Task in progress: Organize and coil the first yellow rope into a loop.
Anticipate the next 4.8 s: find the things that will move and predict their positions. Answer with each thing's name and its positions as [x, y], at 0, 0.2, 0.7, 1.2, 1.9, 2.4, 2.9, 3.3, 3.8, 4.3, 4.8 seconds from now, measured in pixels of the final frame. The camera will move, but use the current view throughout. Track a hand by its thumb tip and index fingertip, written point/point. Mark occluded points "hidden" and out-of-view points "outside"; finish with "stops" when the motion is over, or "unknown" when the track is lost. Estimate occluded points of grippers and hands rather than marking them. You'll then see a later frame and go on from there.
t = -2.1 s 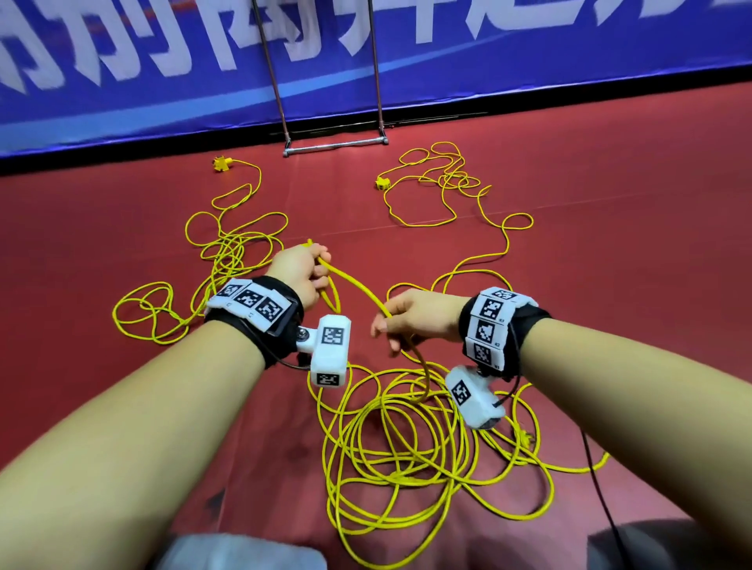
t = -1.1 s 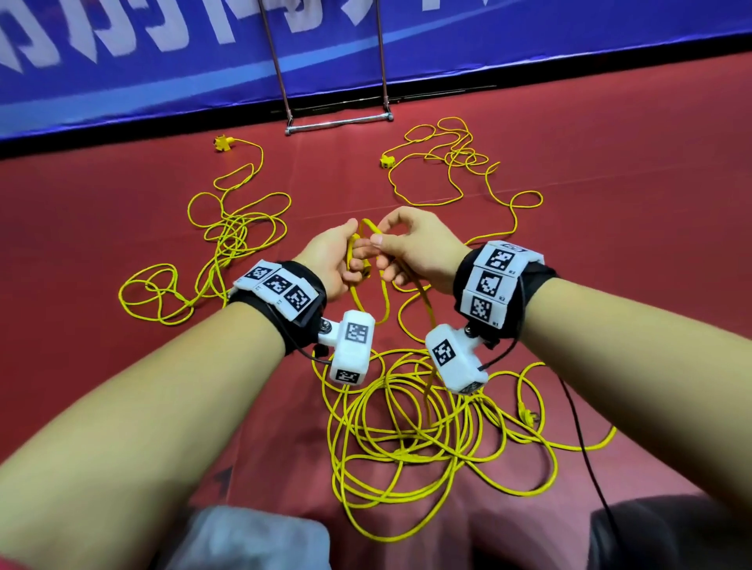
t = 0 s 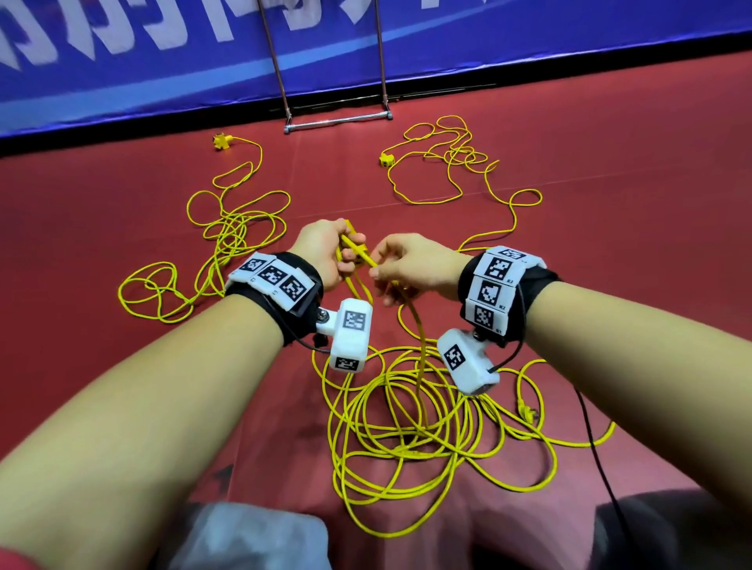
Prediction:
yellow extension cord: [355, 256] [330, 259] [350, 260] [347, 265] [311, 250] [343, 256] [375, 276] [366, 270] [345, 275] [363, 275] [370, 274]
left hand: [341, 226]/[346, 232] [323, 222]/[329, 237] [347, 227]/[353, 241] [330, 242]/[334, 237] [276, 214]/[281, 222] [324, 217]/[332, 229] [377, 231]/[379, 248] [358, 237]/[358, 245] [326, 235]/[339, 247] [350, 240]/[362, 249] [364, 233]/[369, 247]
right hand: [370, 274]/[373, 265] [382, 270]/[377, 279] [364, 266]/[364, 278] [352, 280]/[353, 287] [446, 331]/[457, 340] [442, 272]/[442, 279] [394, 250]/[391, 253] [373, 295]/[361, 260] [386, 256]/[395, 258] [404, 264]/[396, 255] [394, 268]/[382, 250]

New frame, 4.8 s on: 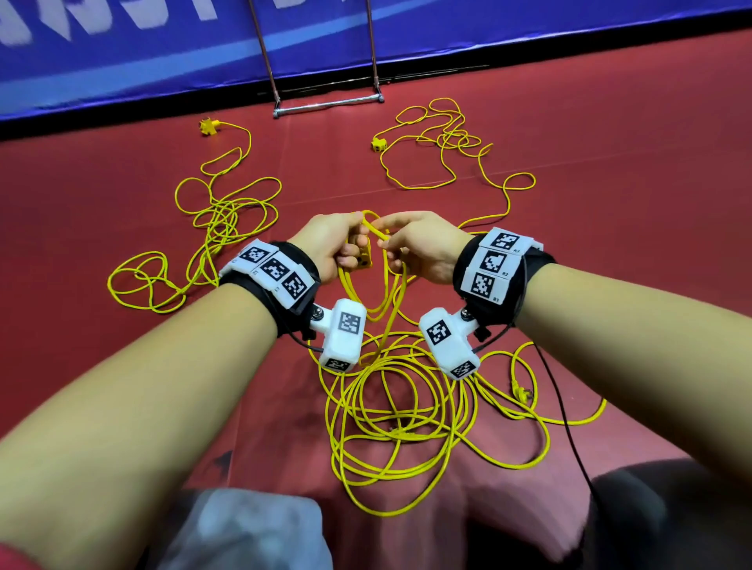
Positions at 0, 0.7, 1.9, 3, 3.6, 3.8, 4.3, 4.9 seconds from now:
yellow extension cord: [365, 259] [347, 258] [304, 239] [341, 245] [354, 265] [340, 254] [331, 263] [354, 261]
left hand: [359, 216]/[364, 231] [334, 216]/[334, 220] [265, 196]/[256, 198] [321, 192]/[324, 209] [355, 227]/[356, 232] [328, 215]/[326, 214] [308, 220]/[308, 227] [335, 213]/[337, 227]
right hand: [389, 252]/[377, 233] [365, 257]/[365, 256] [429, 315]/[428, 317] [418, 259]/[409, 256] [361, 242]/[362, 236] [360, 274]/[365, 274] [370, 251]/[365, 245] [378, 238]/[375, 230]

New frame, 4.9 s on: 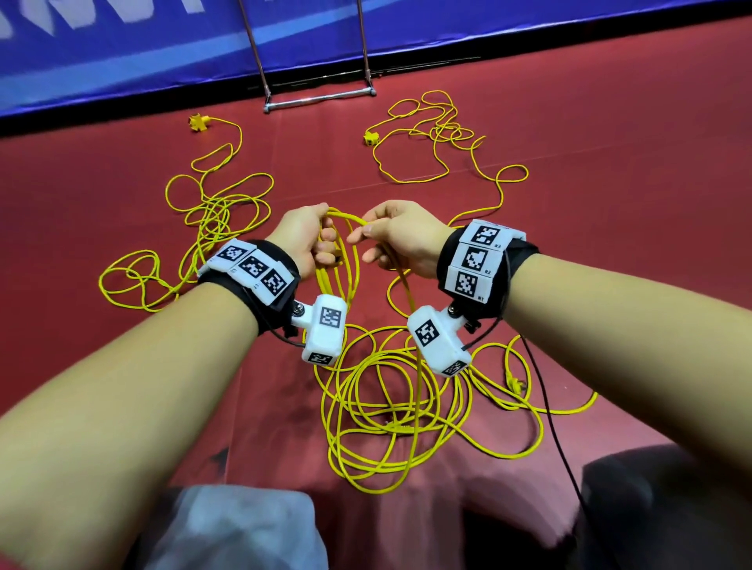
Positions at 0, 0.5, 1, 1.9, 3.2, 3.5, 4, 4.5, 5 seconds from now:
yellow extension cord: [344, 255] [350, 265] [322, 252] [297, 237] [339, 253] [318, 247] [326, 245] [347, 249] [342, 258]
left hand: [325, 207]/[327, 221] [339, 209]/[344, 223] [299, 209]/[309, 214] [270, 186]/[264, 196] [337, 207]/[337, 212] [303, 210]/[303, 205] [314, 198]/[306, 209] [340, 201]/[344, 215] [336, 199]/[345, 221]
right hand: [369, 232]/[365, 223] [349, 234]/[342, 228] [351, 270]/[340, 245] [425, 273]/[443, 280] [353, 239]/[338, 220] [350, 272]/[348, 276] [372, 237]/[365, 240] [371, 237]/[363, 223] [351, 239]/[337, 227]

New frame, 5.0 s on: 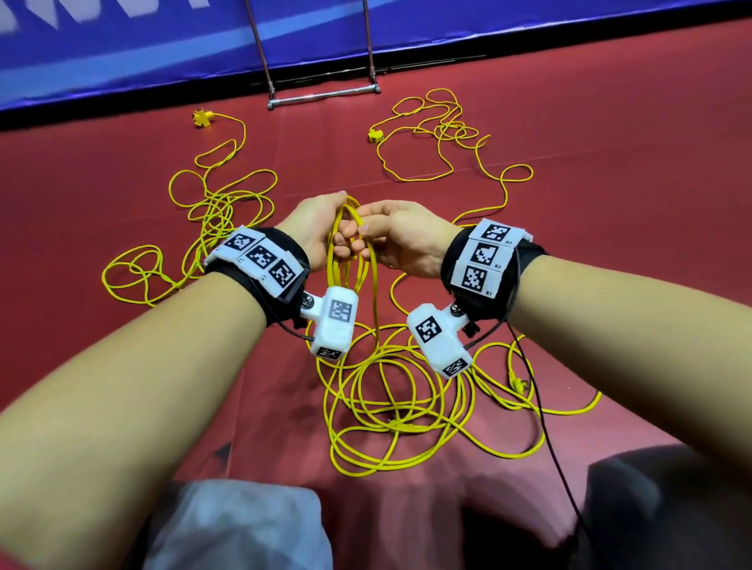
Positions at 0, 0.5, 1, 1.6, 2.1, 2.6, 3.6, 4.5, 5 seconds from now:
yellow extension cord: [349, 255] [341, 255] [344, 256] [318, 240] [314, 230] [347, 237] [325, 236] [321, 233] [339, 237]
left hand: [343, 195]/[353, 217] [342, 195]/[350, 219] [342, 213]/[348, 224] [281, 187]/[276, 193] [278, 180]/[276, 190] [345, 188]/[342, 201] [317, 195]/[314, 192] [314, 195]/[308, 201] [338, 201]/[332, 207]
right hand: [358, 236]/[344, 223] [355, 244]/[337, 214] [353, 250]/[343, 230] [396, 313]/[398, 314] [436, 294]/[451, 301] [405, 236]/[399, 237] [371, 265]/[360, 256] [390, 239]/[369, 240] [378, 238]/[368, 234]

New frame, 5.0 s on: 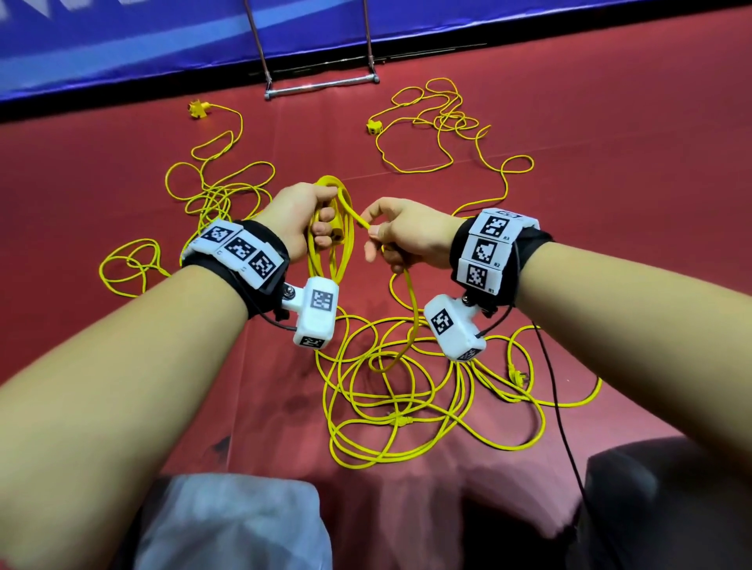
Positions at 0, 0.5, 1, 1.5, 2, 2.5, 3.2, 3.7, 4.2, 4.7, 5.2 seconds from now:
yellow extension cord: [336, 229] [348, 237] [342, 237] [345, 241] [340, 241] [350, 247] [306, 230] [286, 213] [322, 219] [347, 234] [335, 242]
left hand: [335, 192]/[329, 198] [344, 195]/[350, 213] [345, 193]/[354, 204] [342, 198]/[355, 206] [329, 200]/[337, 207] [348, 196]/[362, 215] [273, 188]/[270, 193] [220, 156]/[248, 179] [306, 159]/[313, 187] [363, 192]/[362, 201] [342, 204]/[338, 206]
right hand: [376, 230]/[366, 226] [369, 221]/[355, 219] [368, 225]/[354, 226] [369, 228]/[353, 233] [365, 215]/[350, 221] [364, 229]/[358, 224] [400, 286]/[399, 282] [440, 290]/[449, 301] [425, 234]/[426, 245] [366, 229]/[367, 225] [353, 249]/[341, 209]

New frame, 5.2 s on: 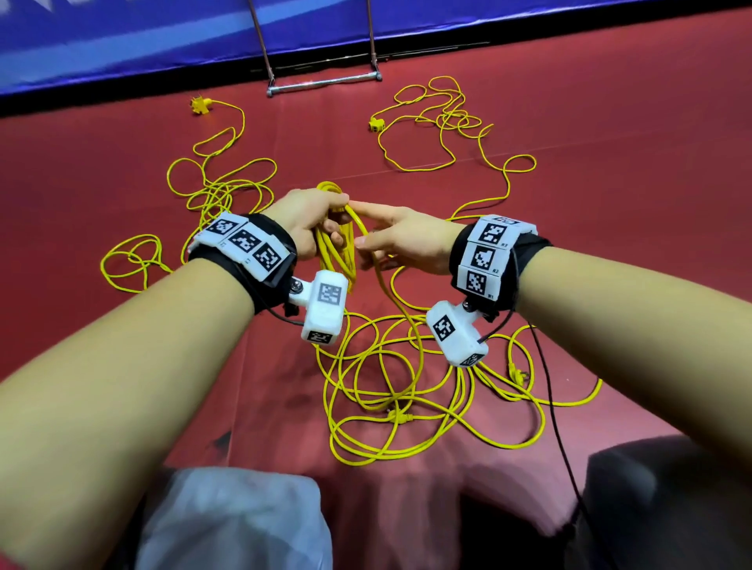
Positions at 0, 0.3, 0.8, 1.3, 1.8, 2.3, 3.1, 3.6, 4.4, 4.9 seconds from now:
yellow extension cord: [338, 239] [334, 234] [306, 248] [332, 228] [341, 233] [349, 238] [341, 234] [390, 232] [402, 251] [334, 231]
left hand: [345, 200]/[341, 203] [332, 198]/[329, 194] [302, 194]/[302, 206] [315, 178]/[324, 193] [333, 181]/[344, 199] [362, 199]/[364, 207] [330, 185]/[339, 196] [398, 194]/[383, 201] [395, 210]/[385, 219] [312, 185]/[312, 182]
right hand: [356, 246]/[345, 205] [363, 260]/[360, 252] [393, 227]/[385, 238] [382, 232]/[371, 224] [367, 218]/[357, 215] [367, 217]/[359, 227] [362, 229]/[362, 230] [402, 224]/[417, 178] [426, 232]/[440, 203] [356, 291]/[347, 285]

